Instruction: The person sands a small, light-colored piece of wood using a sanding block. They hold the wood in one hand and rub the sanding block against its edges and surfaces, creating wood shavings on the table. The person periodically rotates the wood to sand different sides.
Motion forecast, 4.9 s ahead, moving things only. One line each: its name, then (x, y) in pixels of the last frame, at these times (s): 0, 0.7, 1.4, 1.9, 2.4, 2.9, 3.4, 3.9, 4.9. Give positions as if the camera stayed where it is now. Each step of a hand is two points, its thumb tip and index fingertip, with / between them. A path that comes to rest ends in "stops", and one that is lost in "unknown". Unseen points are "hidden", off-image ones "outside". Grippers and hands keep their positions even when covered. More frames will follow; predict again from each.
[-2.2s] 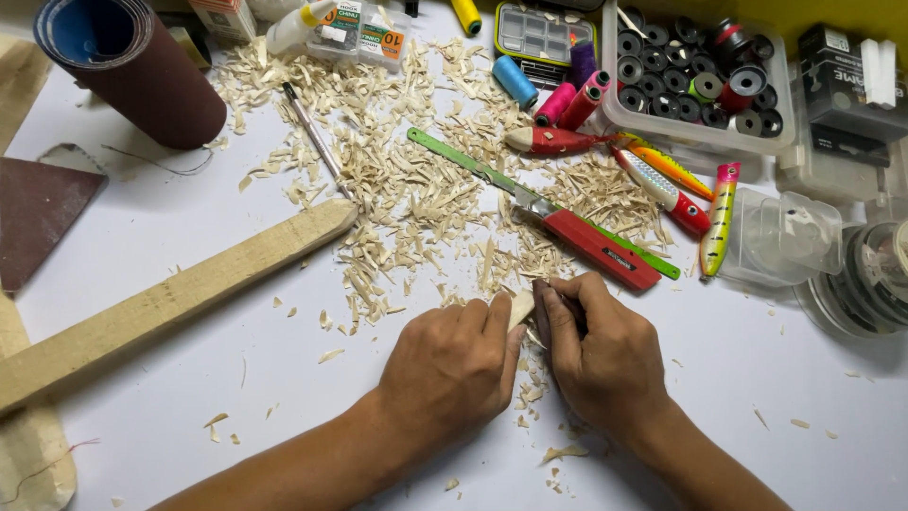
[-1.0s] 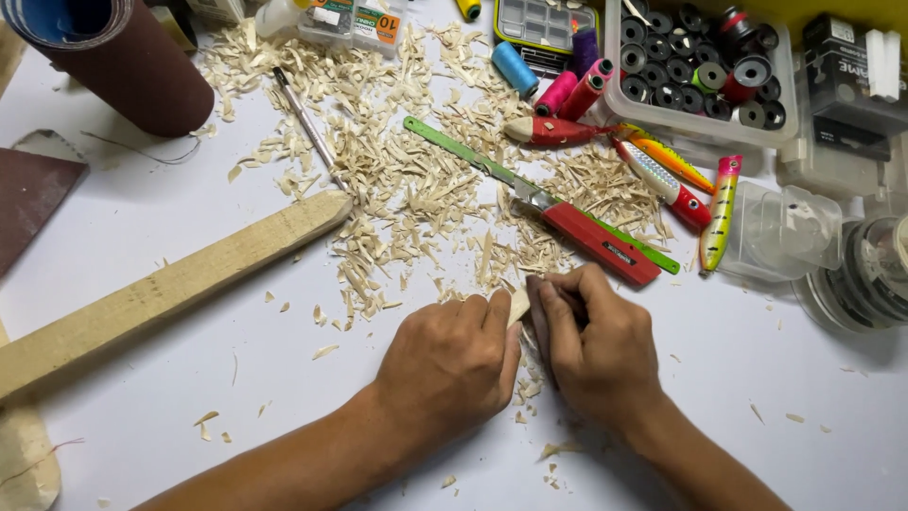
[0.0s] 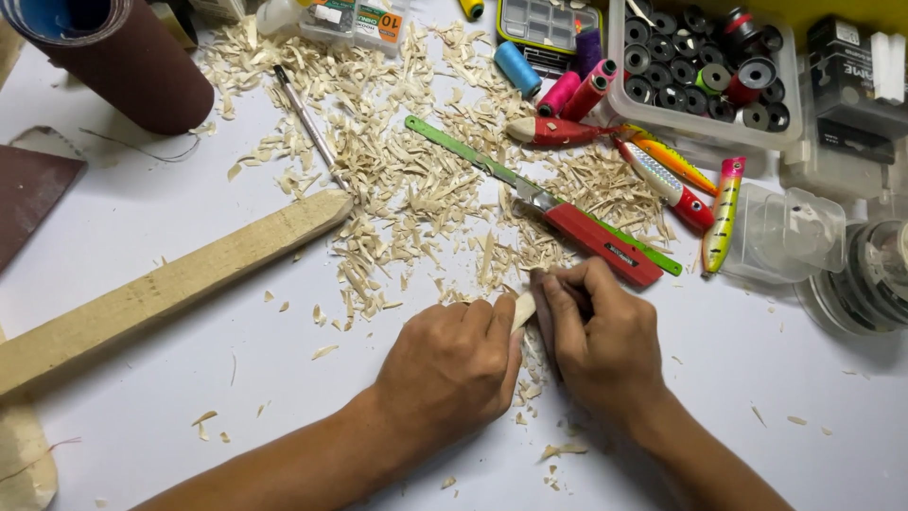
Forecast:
left hand: (517, 333)/(510, 299) (520, 339)/(512, 309) (519, 338)/(508, 315) (520, 335)/(506, 320) stops
right hand: (549, 284)/(550, 284) (545, 286)/(550, 288) (536, 301)/(538, 298) (545, 279)/(550, 281) (542, 295)/(544, 296) (550, 292)/(551, 290) (548, 289)/(551, 288) (547, 300)/(549, 296) (541, 306)/(541, 302)

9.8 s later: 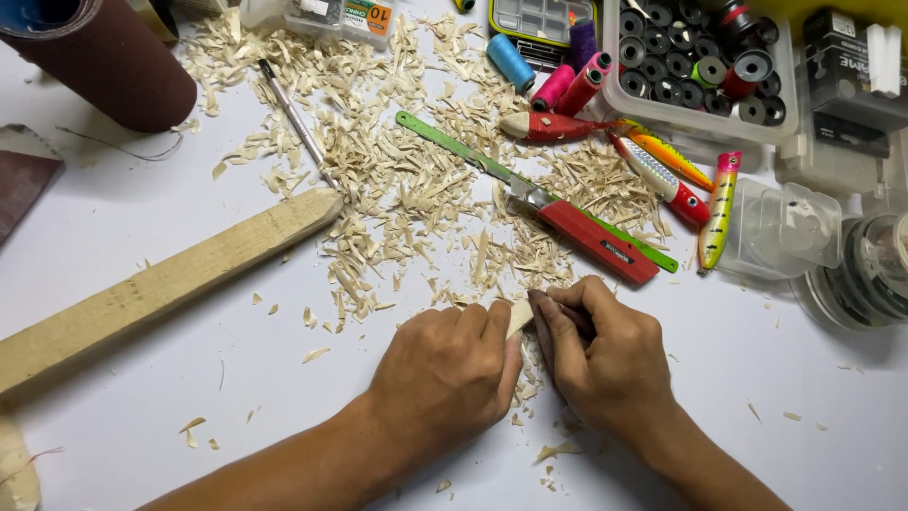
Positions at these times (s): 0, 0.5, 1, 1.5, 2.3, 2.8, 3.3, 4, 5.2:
right hand: (543, 305)/(547, 303) (546, 298)/(553, 302) (546, 304)/(551, 305) (542, 313)/(543, 308) (533, 311)/(536, 309) (535, 304)/(539, 305) (540, 295)/(544, 294) (534, 300)/(540, 306) (529, 317)/(534, 312)

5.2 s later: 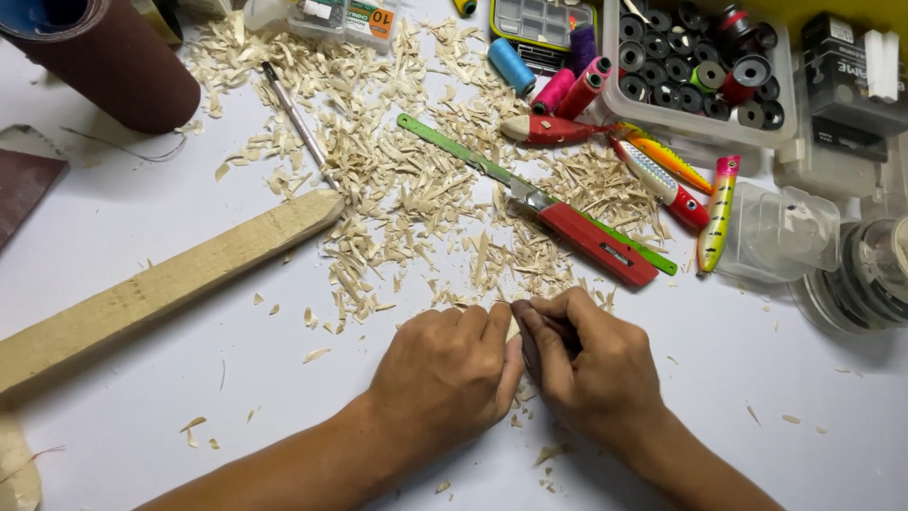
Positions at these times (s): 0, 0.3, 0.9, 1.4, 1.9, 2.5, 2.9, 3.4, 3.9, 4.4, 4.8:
dark brown sanding block: (526, 335) (540, 319) (528, 334) (534, 326) (538, 320) (534, 325) (531, 332) (538, 324) (540, 323) (534, 333) (542, 323)
right hand: (529, 319)/(534, 315) (542, 301)/(544, 295) (530, 317)/(537, 317) (535, 306)/(539, 305) (540, 299)/(542, 297) (533, 308)/(539, 305) (529, 314)/(541, 320) (536, 304)/(545, 305) (537, 304)/(541, 303) (533, 316)/(539, 316) (537, 303)/(542, 307)

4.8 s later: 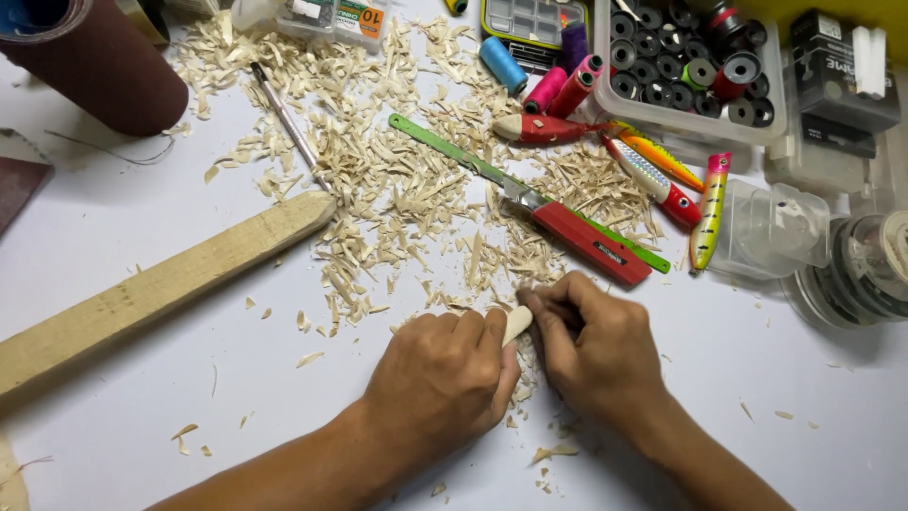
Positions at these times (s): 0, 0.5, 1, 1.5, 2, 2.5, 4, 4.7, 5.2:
dark brown sanding block: (536, 324) (536, 317) (535, 320) (528, 333) (526, 336) (533, 325) (521, 341) (531, 332) (535, 324)
left hand: (513, 346)/(495, 332) (513, 344)/(489, 340) (514, 346)/(493, 339) (512, 343)/(492, 344) (513, 342)/(493, 346) (515, 341)/(493, 349) (510, 342)/(491, 348) (512, 344)/(494, 343) (512, 342)/(488, 353)
right hand: (531, 304)/(536, 308) (537, 293)/(544, 297) (537, 300)/(539, 296) (525, 311)/(529, 313) (520, 315)/(527, 316) (530, 304)/(533, 300) (521, 322)/(523, 320) (526, 307)/(533, 310) (534, 298)/(534, 297)

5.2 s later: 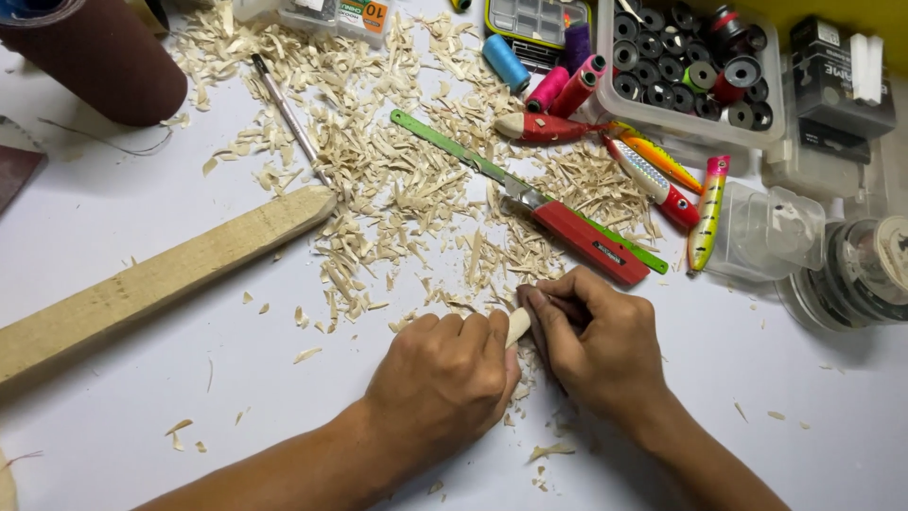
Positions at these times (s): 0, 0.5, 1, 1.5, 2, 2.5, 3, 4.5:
dark brown sanding block: (535, 322) (530, 328) (525, 339) (530, 334) (534, 325) (532, 330) (536, 327) (546, 334)
right hand: (534, 297)/(534, 295) (525, 304)/(529, 303) (522, 316)/(524, 314) (526, 310)/(529, 306) (532, 300)/(532, 299) (528, 304)/(529, 300) (534, 300)/(541, 306) (550, 306)/(557, 302)

